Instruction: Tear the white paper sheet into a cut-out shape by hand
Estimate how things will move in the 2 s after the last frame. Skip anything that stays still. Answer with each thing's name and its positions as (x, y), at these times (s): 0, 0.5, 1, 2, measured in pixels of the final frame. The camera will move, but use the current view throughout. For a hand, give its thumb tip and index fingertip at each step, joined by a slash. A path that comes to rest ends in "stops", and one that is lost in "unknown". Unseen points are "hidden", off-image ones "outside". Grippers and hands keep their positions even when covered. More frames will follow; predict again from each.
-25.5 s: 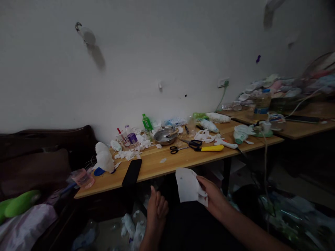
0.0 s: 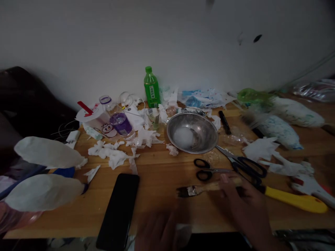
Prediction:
small white paper scrap: (183, 234) (184, 221) stops
wooden-handled paintbrush: (209, 187) (210, 198) (212, 195) hidden
left hand: (174, 232)/(176, 211) (172, 218)/(175, 203) (170, 217)/(175, 205) (171, 215)/(177, 202)
right hand: (219, 176)/(218, 181) (222, 198)/(216, 195) (224, 196)/(218, 193) unknown

